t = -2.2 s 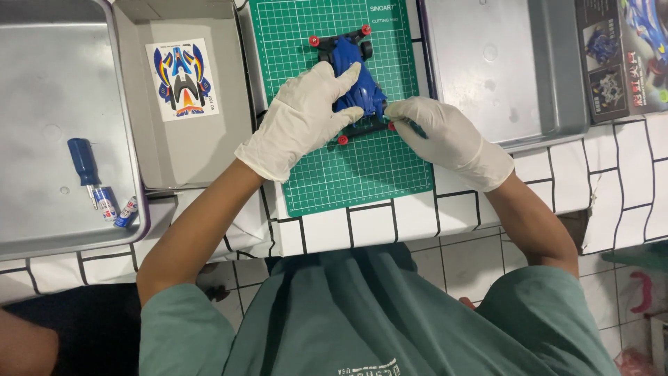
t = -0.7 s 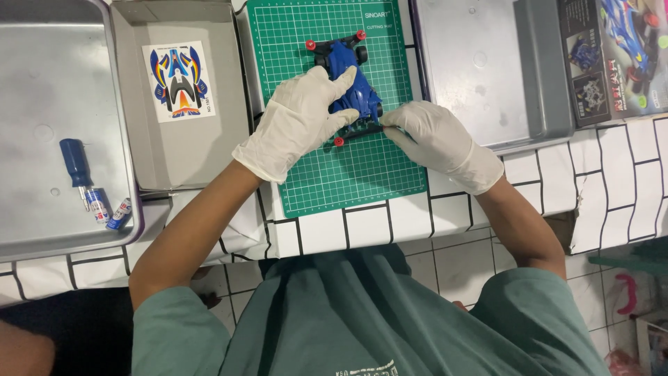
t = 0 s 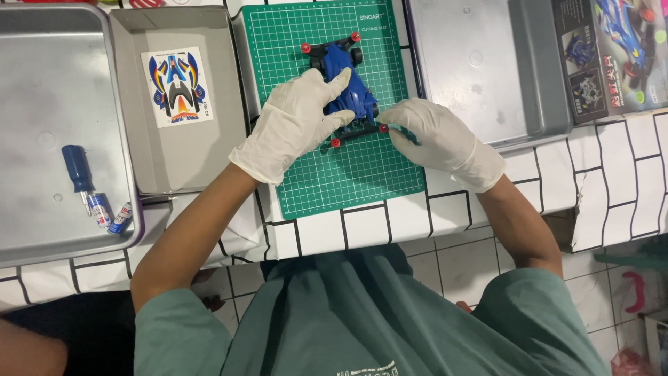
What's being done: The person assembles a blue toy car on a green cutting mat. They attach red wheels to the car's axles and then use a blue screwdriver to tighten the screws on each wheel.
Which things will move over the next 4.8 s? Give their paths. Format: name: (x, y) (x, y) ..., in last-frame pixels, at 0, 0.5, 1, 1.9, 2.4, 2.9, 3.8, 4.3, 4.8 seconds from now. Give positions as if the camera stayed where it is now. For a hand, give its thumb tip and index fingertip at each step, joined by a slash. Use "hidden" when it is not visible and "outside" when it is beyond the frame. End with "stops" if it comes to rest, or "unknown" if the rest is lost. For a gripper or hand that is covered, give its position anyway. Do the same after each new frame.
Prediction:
blue toy car: (344, 90) (345, 89) (345, 90) (346, 91) (364, 131) (328, 85) (334, 96) stops
left hand: (349, 113)/(345, 69) (349, 113)/(346, 68) (349, 112)/(345, 69) (351, 115)/(346, 72) (357, 153)/(389, 135) (330, 103)/(342, 71) (351, 125)/(351, 72) (348, 121)/(348, 73) (345, 116)/(348, 73)
right hand: (393, 127)/(382, 118) (387, 126)/(382, 126) (388, 126)/(379, 124) (441, 63)/(434, 49) outside (436, 58)/(429, 52) (376, 135)/(377, 138) (380, 135)/(380, 138) (382, 135)/(380, 141)

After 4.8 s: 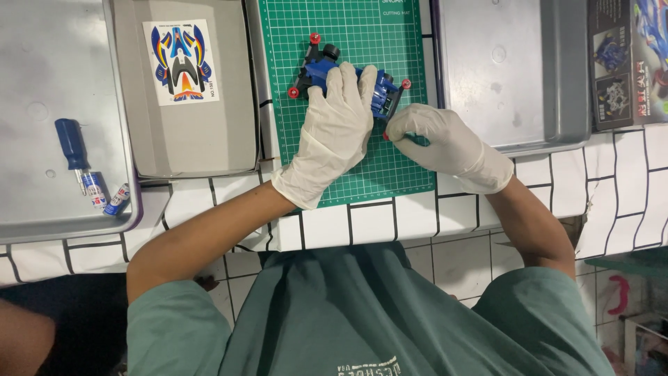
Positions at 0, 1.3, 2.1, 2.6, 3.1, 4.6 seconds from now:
left hand: (359, 111)/(366, 66) (356, 114)/(366, 65) (355, 98)/(363, 68) (356, 109)/(365, 67) (355, 118)/(365, 69) (215, 94)/(208, 89)
right hand: (396, 135)/(394, 141) (386, 139)/(393, 134) (395, 134)/(391, 137) (394, 136)/(391, 137) (389, 141)/(385, 136) (491, 45)/(488, 37)

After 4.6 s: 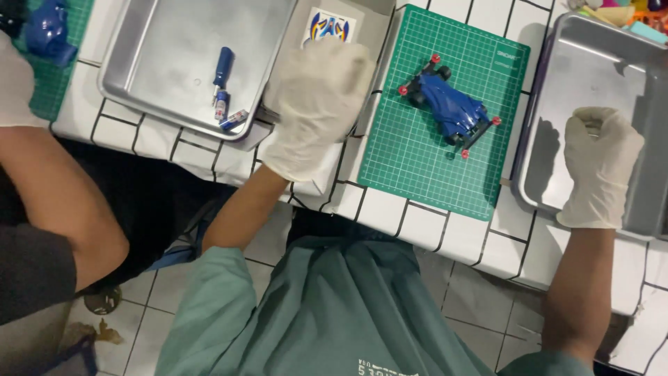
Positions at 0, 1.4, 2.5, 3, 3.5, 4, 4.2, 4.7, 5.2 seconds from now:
blue screwdriver: (222, 72) (531, 124) (522, 115) stops
left hand: (365, 62)/(360, 59) (542, 128)/(549, 98) (481, 110)/(483, 97) stops
right hand: (577, 121)/(576, 115) (575, 118)/(569, 102) (536, 112)/(569, 72) (539, 112)/(571, 71) (531, 107)/(570, 72) (536, 104)/(564, 74) (547, 105)/(576, 78) (552, 101)/(576, 77) (544, 102)/(570, 78)

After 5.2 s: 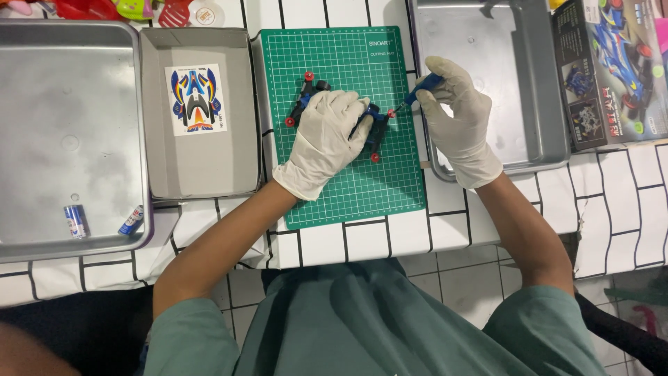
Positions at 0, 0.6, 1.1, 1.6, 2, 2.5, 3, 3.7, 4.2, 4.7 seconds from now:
blue screwdriver: (420, 90) (424, 87) (418, 92) (427, 106) (405, 129) (402, 131) (400, 137) (359, 42) (318, 57) (316, 61)
left hand: (370, 115)/(366, 106) (369, 116)/(367, 103) (369, 116)/(365, 104) (371, 130)/(366, 100) (377, 130)/(367, 95) (377, 130)/(366, 95) (377, 132)/(367, 95) (366, 148)/(363, 117) (359, 138)/(363, 119) (359, 141)/(364, 120)
right hand: (422, 89)/(432, 64) (426, 87)/(436, 51) (421, 91)/(428, 59) (429, 108)/(440, 71) (409, 129)/(407, 97) (407, 131)/(402, 102) (398, 137)/(398, 110) (368, 46)/(365, 2) (326, 54)/(311, 20) (326, 58)/(309, 26)

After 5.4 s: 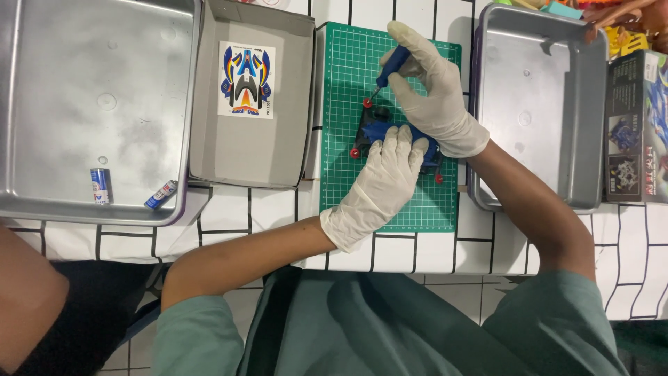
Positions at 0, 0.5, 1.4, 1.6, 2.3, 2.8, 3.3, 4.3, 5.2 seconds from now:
blue toy car: (399, 139) (393, 139) (403, 119) (403, 119) (403, 119) (404, 119) (419, 129) (415, 121) (500, 75)
blue screwdriver: (390, 70) (387, 110) (378, 103) (378, 104) (379, 108) (383, 106) (484, 164) (170, 195) (170, 195)
gray cardboard box: (252, 96) (252, 96) (252, 96) (252, 96) (252, 96) (252, 96) (252, 96) (252, 96) (287, 132)
left hand: (410, 154)/(422, 135) (408, 168)/(403, 172) (412, 156)/(415, 138) (412, 156)/(415, 136) (409, 154)/(412, 141) (414, 160)/(416, 150) (434, 175)/(436, 161) (169, 157)/(141, 160) (294, 225)/(249, 227)
right hand: (394, 74)/(396, 31) (394, 111)/(391, 81) (389, 102)/(383, 78) (388, 102)/(382, 80) (380, 110)/(376, 90) (385, 111)/(384, 85) (449, 154)/(468, 146) (408, 156)/(425, 101) (472, 118)/(505, 56)

